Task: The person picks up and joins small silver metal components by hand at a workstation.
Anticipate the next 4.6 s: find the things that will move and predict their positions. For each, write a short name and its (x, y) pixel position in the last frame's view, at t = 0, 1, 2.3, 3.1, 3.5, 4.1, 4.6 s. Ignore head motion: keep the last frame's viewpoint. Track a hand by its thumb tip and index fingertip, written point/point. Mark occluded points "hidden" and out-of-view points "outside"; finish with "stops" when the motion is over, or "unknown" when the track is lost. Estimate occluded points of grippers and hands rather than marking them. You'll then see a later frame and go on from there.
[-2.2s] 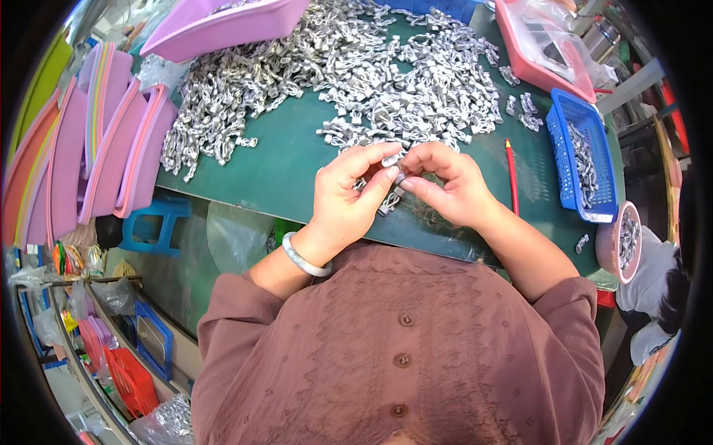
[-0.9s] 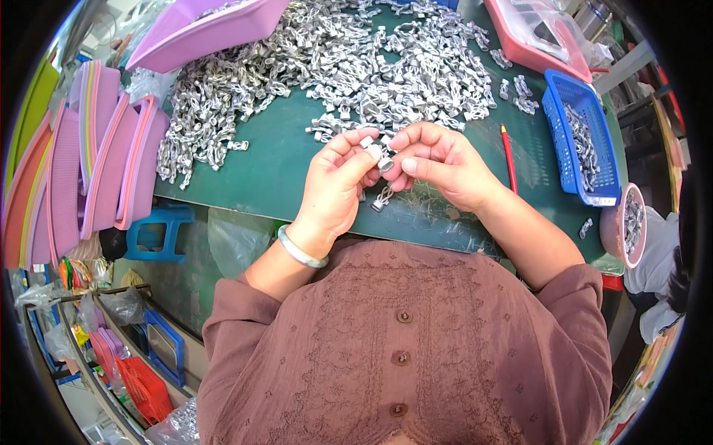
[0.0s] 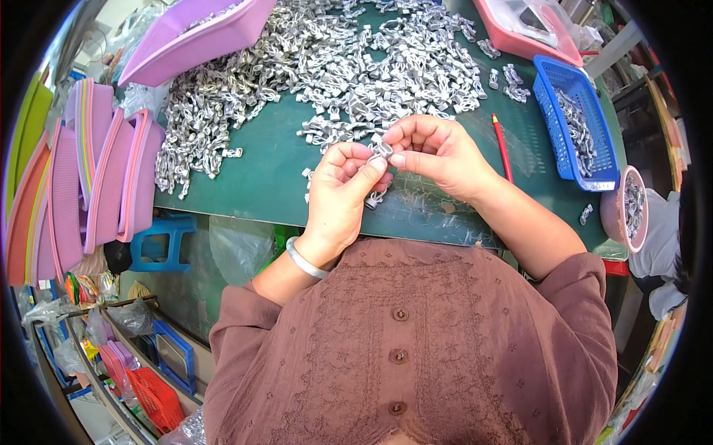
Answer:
silver metal link: (379, 150) outside hidden hidden hidden hidden hidden
silver metal link: hidden hidden (386, 138) (376, 157) (380, 158) (374, 159) (373, 152)
left hand: (376, 161)/(369, 153) (347, 174)/(349, 163) (367, 161)/(363, 142) (374, 162)/(374, 141) (379, 163)/(377, 141) (365, 147)/(370, 143) (361, 152)/(362, 126)
right hand: (397, 158)/(386, 142) outside (398, 132)/(388, 129) (395, 166)/(389, 146) (394, 167)/(386, 145) (396, 157)/(381, 147) (391, 164)/(387, 142)

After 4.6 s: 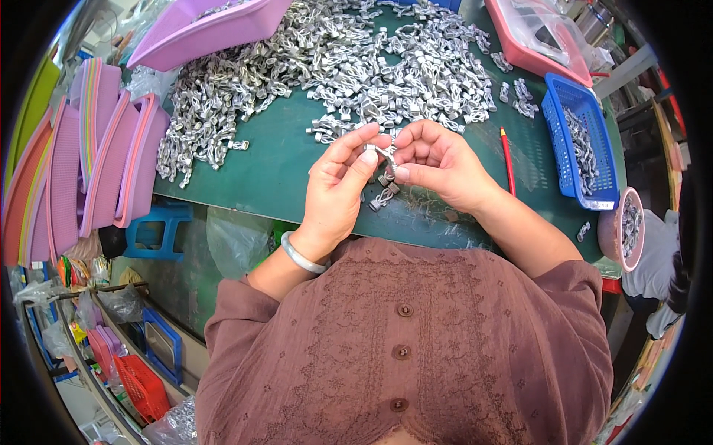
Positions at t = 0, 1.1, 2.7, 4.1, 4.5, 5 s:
silver metal link: (383, 156) (353, 179) hidden hidden hidden hidden
left hand: (372, 154)/(374, 129) (389, 179)/(388, 152) (370, 150)/(374, 138) (393, 189)/(391, 163) (388, 181)/(388, 163) (373, 155)/(378, 160)
right hand: (400, 169)/(398, 147) (400, 166)/(389, 161) (401, 165)/(387, 136) (397, 173)/(397, 165) (397, 177)/(398, 169) (408, 166)/(399, 158)

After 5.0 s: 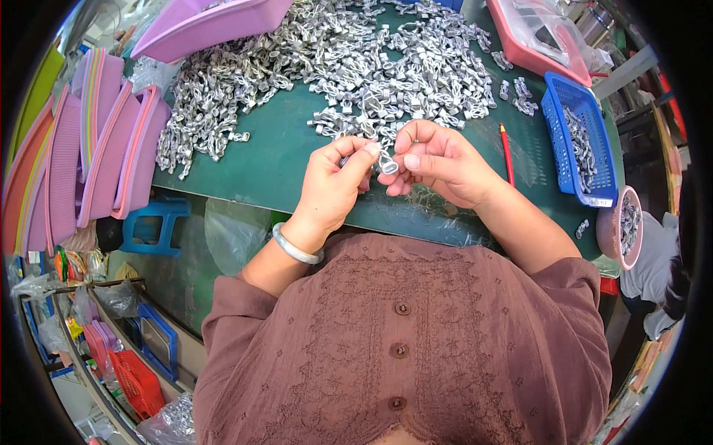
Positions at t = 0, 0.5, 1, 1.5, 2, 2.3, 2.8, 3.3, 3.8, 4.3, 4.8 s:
silver metal link: hidden hidden hidden (389, 178) (386, 154) (390, 160) (388, 154) (382, 155) (379, 154) (382, 158) hidden
handful of silver metal links: (355, 176) (359, 178) (362, 180) (347, 160) (346, 168) (353, 174) (354, 173) (360, 182) (360, 183) (365, 184) (338, 172)
left hand: (374, 147)/(379, 152) (371, 144)/(375, 145) (366, 146)/(382, 130) (336, 139)/(354, 126) (383, 172)/(374, 141) (388, 171)/(388, 150) (390, 170)/(386, 150) (366, 143)/(380, 149) (366, 145)/(380, 147) (366, 148)/(382, 132) (325, 143)/(343, 133)
right hand: (409, 156)/(400, 149) (409, 153)/(399, 150) (391, 172)/(402, 147) (404, 189)/(415, 183) (396, 165)/(393, 157) (397, 162)/(393, 155) (394, 170)/(391, 162) (410, 159)/(393, 148) (411, 159)/(393, 148) (392, 174)/(398, 151) (407, 151)/(406, 136)

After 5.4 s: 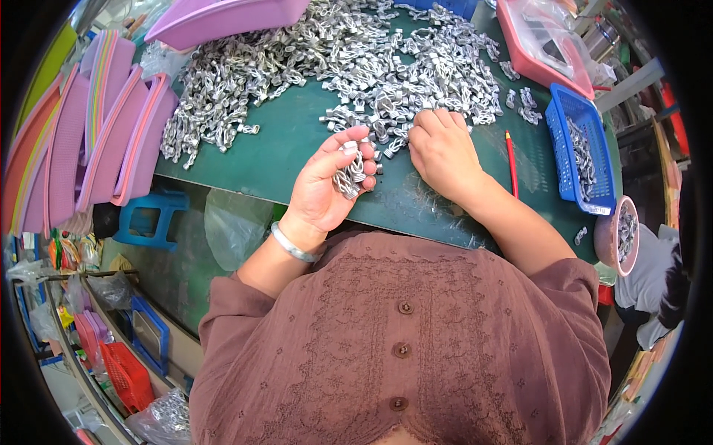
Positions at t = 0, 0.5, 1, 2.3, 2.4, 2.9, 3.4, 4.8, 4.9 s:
silver metal link: (396, 146) (395, 149) (391, 153) (390, 146) (391, 145) (396, 146) (396, 160) (216, 200) (207, 211)
handful of silver metal links: (350, 171) (356, 175) (361, 166) (362, 176) (362, 180) (370, 184) (371, 178) (351, 173) (351, 173)
left hand: (348, 146)/(361, 131) (367, 152)/(371, 139) (390, 164)/(389, 148) (375, 135)/(378, 131) (377, 135)/(383, 127) (389, 142)/(398, 126) (405, 168)/(411, 148) (224, 194)/(221, 186) (215, 202)/(212, 197)
right hand: (417, 146)/(418, 144) (412, 144)/(411, 139) (405, 156)/(397, 154) (413, 152)/(401, 138) (410, 154)/(401, 136) (407, 162)/(409, 128) (408, 162)/(408, 127) (408, 166)/(393, 148) (417, 168)/(400, 151)

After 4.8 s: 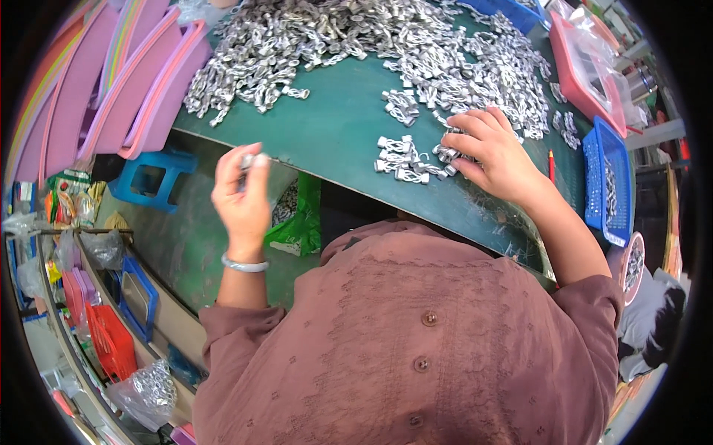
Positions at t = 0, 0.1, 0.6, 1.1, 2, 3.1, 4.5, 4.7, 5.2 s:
silver metal link: (247, 162) (229, 174) hidden hidden hidden hidden hidden hidden hidden
left hand: (259, 157)/(256, 148) (240, 166)/(238, 160) (256, 180)/(249, 170) (389, 184)/(386, 106) (432, 196)/(427, 123) (444, 156)/(444, 112) (463, 124)/(458, 128) (455, 117)/(453, 126) (460, 116)/(456, 117)
right hand: (462, 163)/(453, 143) (470, 167)/(460, 147) (483, 170)/(478, 147) (419, 163)/(420, 158) (631, 224)/(629, 213) (491, 131)/(490, 113) (483, 138)/(476, 109) (486, 142)/(469, 120) (482, 145)/(468, 127)

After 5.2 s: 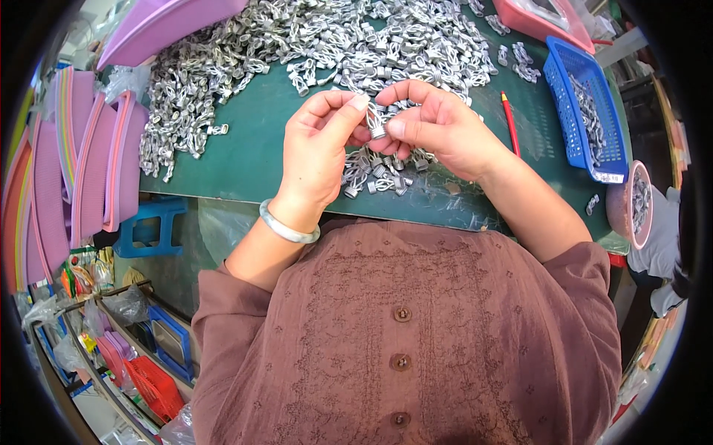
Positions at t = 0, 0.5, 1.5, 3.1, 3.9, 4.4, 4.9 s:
silver metal link: (373, 119) (375, 113) (324, 135) (341, 149) (329, 146) (347, 156) (324, 132)
silver metal link: hidden hidden (380, 121) (374, 121) (370, 115) (369, 118) (368, 112)
left hand: (358, 99)/(360, 101) (347, 104)/(358, 101) (310, 110)/(330, 105) (375, 133)/(371, 126) (370, 126)/(365, 112) (354, 99)/(354, 117) (352, 106)/(363, 98)
right hand: (392, 123)/(378, 106) (390, 124)/(381, 104) (390, 124)/(390, 116) (390, 132)/(380, 115) (384, 134)/(375, 102) (394, 128)/(376, 95) (386, 130)/(377, 90)

